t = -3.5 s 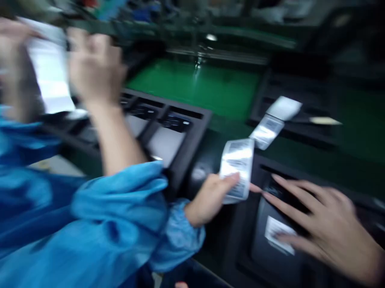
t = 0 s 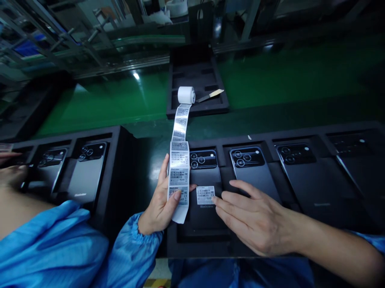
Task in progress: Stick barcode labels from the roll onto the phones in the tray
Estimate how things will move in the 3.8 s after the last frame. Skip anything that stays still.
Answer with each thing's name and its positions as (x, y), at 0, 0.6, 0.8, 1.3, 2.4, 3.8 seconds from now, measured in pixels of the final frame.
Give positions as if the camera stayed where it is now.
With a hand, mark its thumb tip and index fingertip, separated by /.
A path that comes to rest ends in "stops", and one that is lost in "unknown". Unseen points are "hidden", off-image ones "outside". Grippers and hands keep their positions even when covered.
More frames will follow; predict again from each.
left hand: (181, 191)/(196, 185) (180, 191)/(195, 184) (180, 192)/(195, 185) (179, 191)/(194, 186) (179, 190)/(194, 184) (156, 242)/(161, 202)
right hand: (232, 219)/(217, 212) (232, 218)/(223, 215) (232, 219)/(218, 212) (232, 219)/(217, 211) (233, 219)/(220, 215) (220, 220)/(203, 203)

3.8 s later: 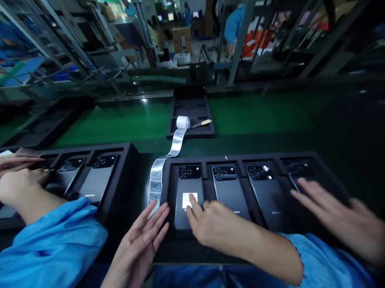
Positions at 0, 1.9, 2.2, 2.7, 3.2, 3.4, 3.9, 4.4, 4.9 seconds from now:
dark grey smartphone: (189, 196) hidden (180, 203) (206, 207) (212, 208) (212, 207) (211, 207) (206, 208) (205, 208)
flat metal blade with yellow taped end: hidden hidden (231, 155) (250, 238) (257, 224) (256, 223) (255, 223) (255, 224) (252, 224)
white barcode label: (189, 200) hidden (182, 209) (210, 217) (217, 214) (217, 213) (215, 213) (213, 214) (212, 215)

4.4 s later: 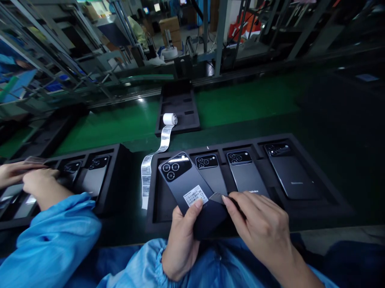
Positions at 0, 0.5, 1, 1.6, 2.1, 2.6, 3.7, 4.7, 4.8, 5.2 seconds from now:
dark grey smartphone: (191, 194) (189, 193) (188, 194) (188, 195) (187, 197) (196, 207) stops
flat metal blade with yellow taped end: (220, 199) (217, 200) (216, 200) (213, 203) (211, 209) (223, 239) (226, 215) (220, 215) stops
white barcode label: (196, 198) (194, 198) (193, 199) (191, 201) (190, 205) (198, 213) (199, 211) (197, 213) stops
left hand: (198, 198)/(194, 190) (197, 197)/(193, 189) (195, 198)/(193, 191) (204, 206)/(202, 196) (201, 208)/(199, 200) (210, 220)/(208, 208) (211, 223)/(208, 208) (210, 224)/(202, 207) (209, 223)/(202, 207) (207, 219)/(203, 207)
right hand: (228, 198)/(230, 201) (226, 199)/(227, 202) (223, 199)/(224, 202) (221, 203)/(225, 208) (219, 211)/(224, 214) (220, 220)/(206, 219) (231, 213)/(230, 206) (225, 216)/(226, 210) (224, 216)/(226, 212) (221, 221)/(226, 209)

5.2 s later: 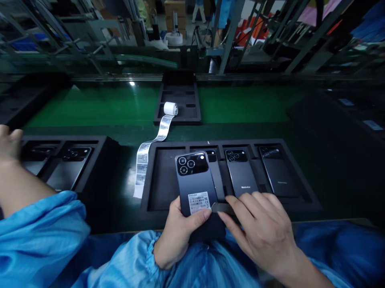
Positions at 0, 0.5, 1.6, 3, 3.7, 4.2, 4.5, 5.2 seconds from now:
dark grey smartphone: (199, 196) (202, 201) (186, 198) (184, 196) stops
flat metal blade with yellow taped end: (222, 208) (242, 223) (204, 206) (199, 207) (201, 235) (202, 235) (201, 230) (201, 231)
white barcode label: (199, 203) (202, 207) (187, 203) (187, 201) (188, 200) (184, 202) stops
left hand: (211, 208)/(204, 197) (212, 211)/(206, 199) (196, 214)/(174, 180) (187, 213)/(189, 208) (189, 211)/(191, 210) (174, 201)/(178, 201) (183, 216)/(183, 204) (183, 208)/(188, 205)
right hand: (225, 210)/(228, 200) (228, 218)/(225, 198) (208, 203)/(210, 204) (203, 205)/(206, 209) (202, 225)/(196, 211) (200, 222)/(195, 211) (204, 212)/(194, 208) (203, 213)/(194, 208)

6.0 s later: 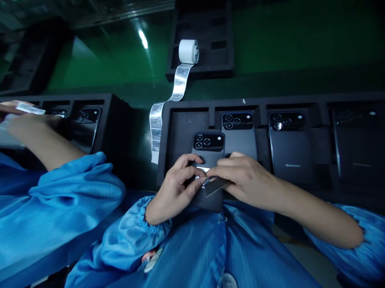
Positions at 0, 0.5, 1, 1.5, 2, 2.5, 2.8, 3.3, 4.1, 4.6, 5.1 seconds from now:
flat metal blade with yellow taped end: (217, 186) (207, 176) (205, 174) (205, 171) (206, 169) (200, 168) (199, 167) (200, 167) (200, 161) (219, 151) (221, 153)
left hand: (204, 179)/(208, 179) (202, 189)/(204, 180) (205, 190)/(205, 178) (200, 179)/(206, 174) (199, 178)/(203, 176) (200, 177)/(204, 177) (200, 176)/(203, 177) (200, 176)/(204, 177) (200, 176)/(203, 178) (200, 185)/(207, 179) (209, 213)/(205, 168)
right hand: (217, 178)/(211, 183) (217, 174)/(216, 181) (213, 173)/(211, 179) (213, 170)/(209, 176) (212, 169)/(211, 178) (212, 170)/(214, 177) (209, 170)/(211, 177) (209, 171)/(209, 178) (210, 168)/(212, 176) (210, 156)/(225, 166) (220, 151)/(215, 144)

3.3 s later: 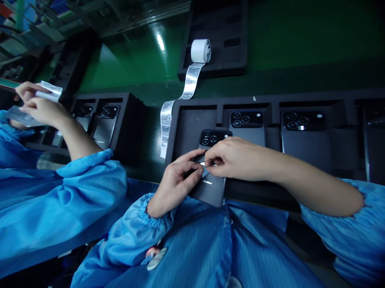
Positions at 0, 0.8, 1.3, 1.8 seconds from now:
flat metal blade with yellow taped end: (205, 162) (205, 157) (224, 148) (228, 151)
white barcode label: (205, 168) (205, 167) (208, 167) (212, 172)
left hand: (204, 171)/(208, 172) (204, 171)/(207, 173) (204, 179)/(211, 174) (211, 209)/(210, 164)
right hand: (213, 167)/(213, 174) (215, 164)/(216, 172) (215, 152)/(230, 163) (226, 149)/(222, 141)

